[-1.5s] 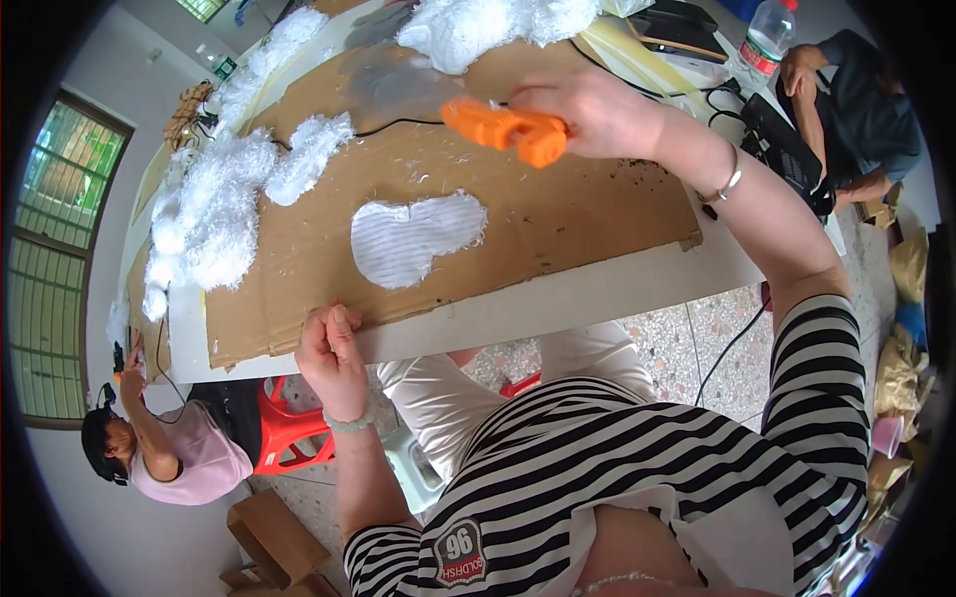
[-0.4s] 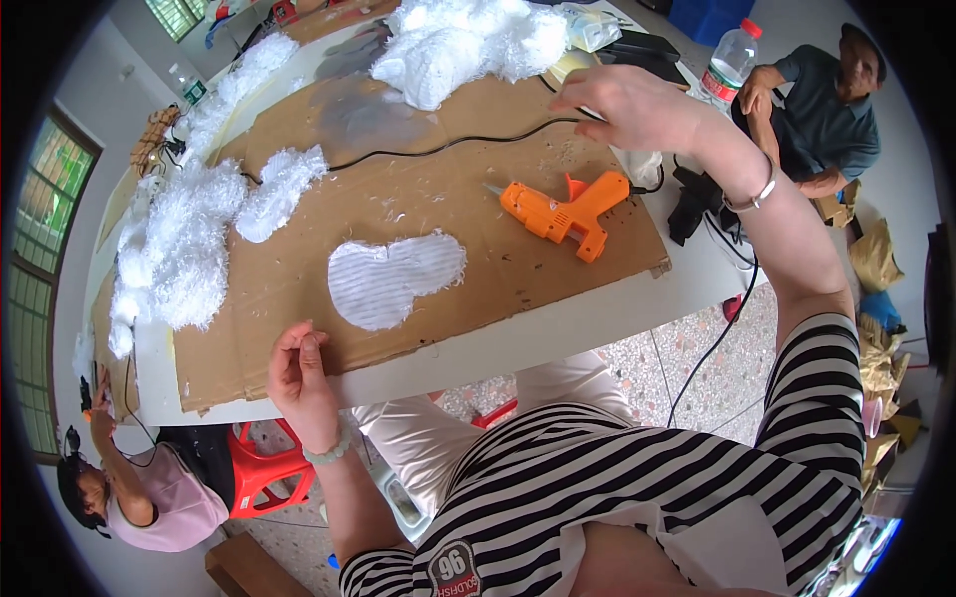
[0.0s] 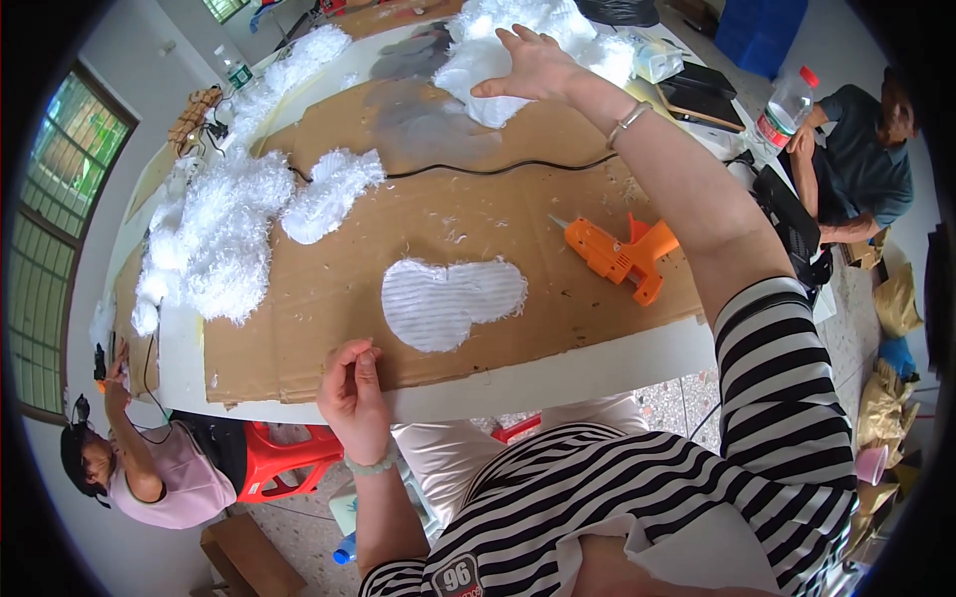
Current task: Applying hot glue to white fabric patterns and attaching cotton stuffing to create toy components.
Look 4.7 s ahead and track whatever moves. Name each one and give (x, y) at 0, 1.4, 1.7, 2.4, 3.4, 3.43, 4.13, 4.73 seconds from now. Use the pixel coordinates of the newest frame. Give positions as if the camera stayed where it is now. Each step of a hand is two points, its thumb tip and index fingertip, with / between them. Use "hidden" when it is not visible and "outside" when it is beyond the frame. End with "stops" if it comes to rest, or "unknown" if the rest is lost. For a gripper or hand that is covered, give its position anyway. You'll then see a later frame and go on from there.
stack of white furry fabric pieces: (478, 81) (317, 288) (282, 295) (308, 312) (299, 313) (299, 314) (291, 333) (287, 343)
left hand: (364, 353)/(366, 342) (277, 309)/(270, 273) (229, 323)/(245, 275) (264, 320)/(257, 293) (299, 313)/(244, 299) (300, 314)/(243, 300) (304, 316)/(242, 311) (291, 323)/(236, 318)
right hand: (484, 94)/(504, 34) (303, 283)/(304, 242) (294, 265)/(290, 220) (290, 299)/(301, 301) (304, 272)/(309, 271) (304, 269)/(309, 268) (313, 314)/(317, 307) (310, 268)/(306, 263)

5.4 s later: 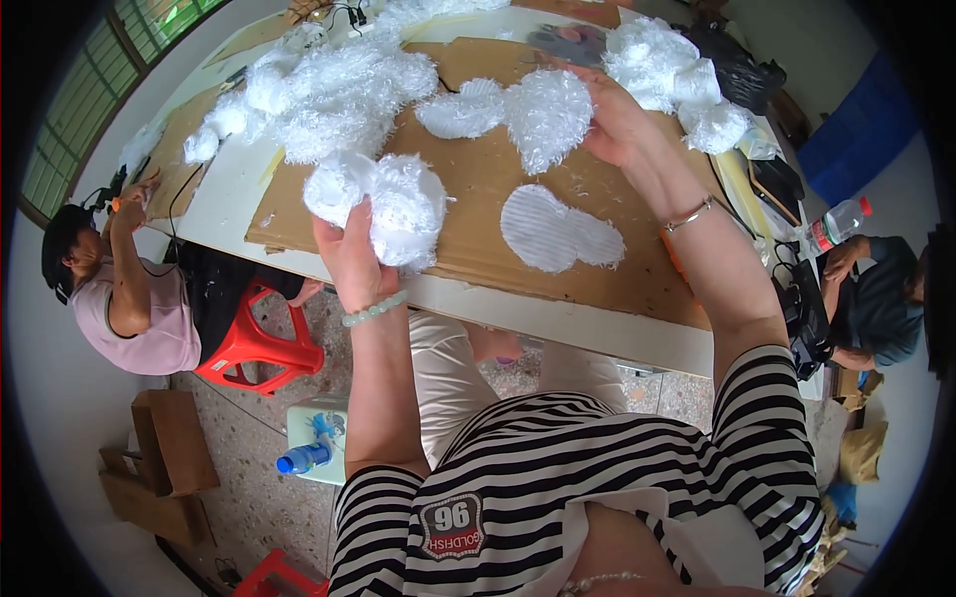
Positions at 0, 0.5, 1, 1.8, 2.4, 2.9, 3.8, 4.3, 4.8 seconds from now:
stack of white furry fabric pieces: (381, 203) (432, 188) (454, 183) stops
white furry fabric piece: hidden hidden hidden hidden (521, 83) (585, 56) hidden hidden hidden
white furry fabric piece: (547, 116) (440, 140) (450, 140) (463, 154) (403, 131) (339, 194) (441, 121) (518, 155) (330, 166)
left hand: (365, 200)/(339, 175) (399, 155)/(360, 124) (426, 127)/(439, 130) (451, 141)/(449, 137) (348, 152)/(359, 140) (282, 183)/(298, 159) (402, 95)/(401, 75) (470, 105)/(463, 89) (266, 157)/(258, 145)
right hand: (558, 73)/(538, 66) (461, 115)/(461, 117) (467, 104)/(467, 111) (477, 151)/(474, 149) (568, 69)/(559, 70) (622, 15)/(617, 16) (484, 86)/(475, 74) (567, 131)/(562, 138) (656, 49)/(645, 48)

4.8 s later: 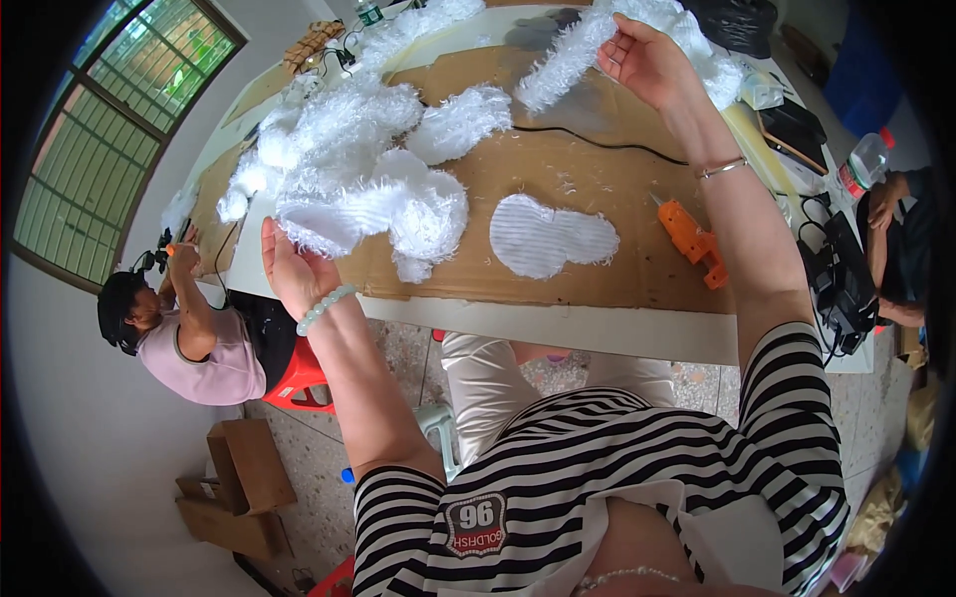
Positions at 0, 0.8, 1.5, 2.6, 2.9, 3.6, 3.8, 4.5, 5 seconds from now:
white furry fabric piece: (336, 215) (416, 84) (439, 127) hidden hidden hidden hidden hidden hidden
white furry fabric piece: hidden hidden hidden (394, 138) (415, 92) (473, 105) stops
white furry fabric piece: hidden hidden hidden hidden hidden hidden (404, 193) (394, 163) (405, 119)
left hand: (278, 220)/(271, 210) (356, 67)/(361, 43) (362, 131)/(359, 131) (417, 212)/(399, 177) (422, 225)/(422, 207) (422, 225)/(405, 202) (410, 222)/(377, 202) (399, 182)/(387, 170) (399, 221)/(398, 219)
right hand: (612, 19)/(602, 22) (420, 53)/(410, 89) (454, 126)/(452, 111) (391, 74)/(399, 86) (395, 22)/(396, 32) (388, 174)/(391, 159) (389, 160)/(388, 157) (413, 135)/(390, 131) (387, 66)/(387, 72)

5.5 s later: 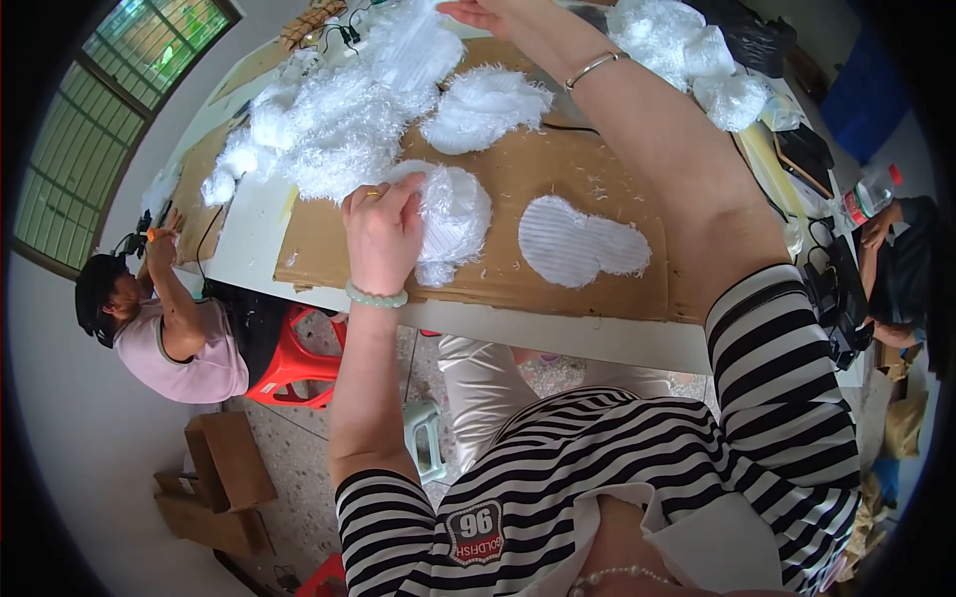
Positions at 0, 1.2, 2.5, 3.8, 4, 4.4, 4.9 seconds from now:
white furry fabric piece: (415, 48) (426, 118) hidden hidden hidden hidden hidden
white furry fabric piece: hidden hidden (442, 125) (483, 84) (484, 96) (484, 96) hidden
white furry fabric piece: hidden hidden hidden hidden hidden (386, 164) (450, 55)
left hand: (407, 202)/(416, 182) (452, 261)/(463, 228) (436, 161)/(385, 110) (395, 222)/(398, 181) (389, 221)/(368, 187) (392, 167)/(354, 126) (474, 212)/(417, 153)
right hand: outside (424, 122)/(411, 97) (466, 92)/(475, 91) (515, 14)/(513, 18) (527, 24)/(534, 13) (415, 163)/(399, 162) (428, 35)/(438, 48)

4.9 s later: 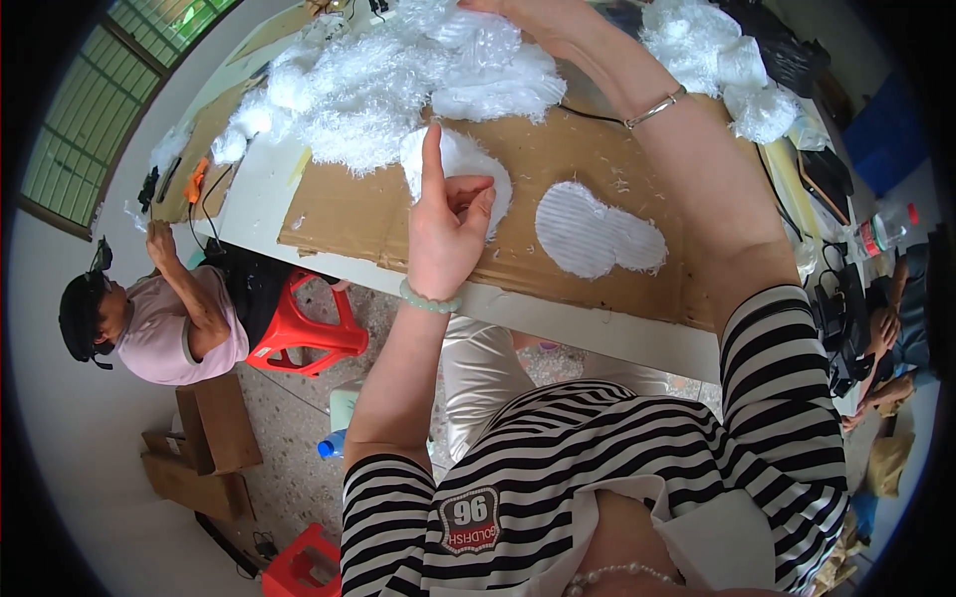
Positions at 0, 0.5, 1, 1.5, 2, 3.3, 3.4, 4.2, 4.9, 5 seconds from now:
stack of white furry fabric pieces: (468, 173) (468, 173) (468, 173) (449, 198) (431, 213) (455, 184) (455, 182) (459, 173) (473, 193) (473, 193)
white furry fabric piece: (475, 33) (488, 61) (488, 91) (497, 96) (497, 96) (497, 96) (497, 96) (497, 96) hidden hidden
white furry fabric piece: hidden hidden hidden hidden hidden (479, 150) (480, 145) (594, 11) hidden hidden
left hand: (485, 195)/(431, 130) (524, 231)/(534, 176) (511, 251)/(523, 208) (478, 242)/(487, 217) (429, 235)/(422, 218) (471, 238)/(473, 230) (471, 239)/(474, 230) (466, 239)/(470, 224) (447, 133)/(441, 128) (420, 113)/(416, 113)
right hand: (452, 13)/(461, 26) (484, 24)/(504, 27) (499, 102)/(512, 79) (450, 147)/(452, 144) (477, 218)/(481, 200) (478, 89)/(477, 98) (479, 81)/(476, 90) outside (458, 164)/(467, 148) (452, 140)/(473, 139)

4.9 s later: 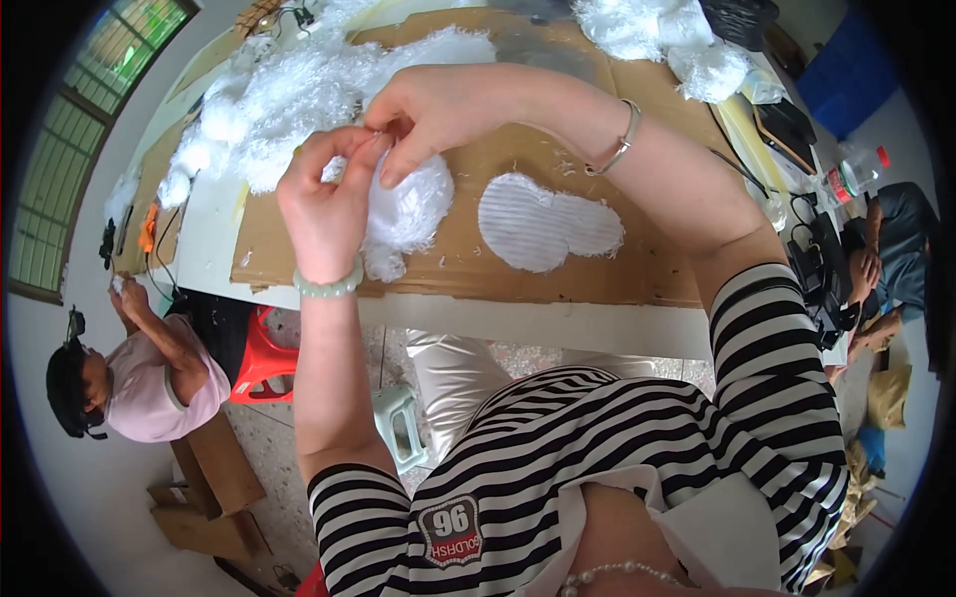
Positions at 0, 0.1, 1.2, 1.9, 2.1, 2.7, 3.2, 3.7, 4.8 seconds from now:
stack of white furry fabric pieces: (406, 206) (406, 206) (414, 155) (364, 201) stops
white furry fabric piece: (381, 167) (382, 169) (421, 63) (516, 22) (450, 30) outside (513, 5) hidden hidden
white furry fabric piece: hidden hidden hidden hidden hidden (396, 113) (329, 169) (412, 39) (421, 89)
left hand: (371, 145)/(364, 142) (340, 130)/(337, 131) (435, 206)/(431, 169) (400, 220)/(374, 152) (492, 131)/(427, 45) (352, 161)/(364, 125) (274, 162)/(284, 137) (362, 17)/(400, 8) (277, 115)/(273, 117)
right hand: (386, 177)/(395, 157) (376, 153)/(400, 146) outside outside outside outside outside (433, 13)/(431, 18) (752, 400)/(745, 390)

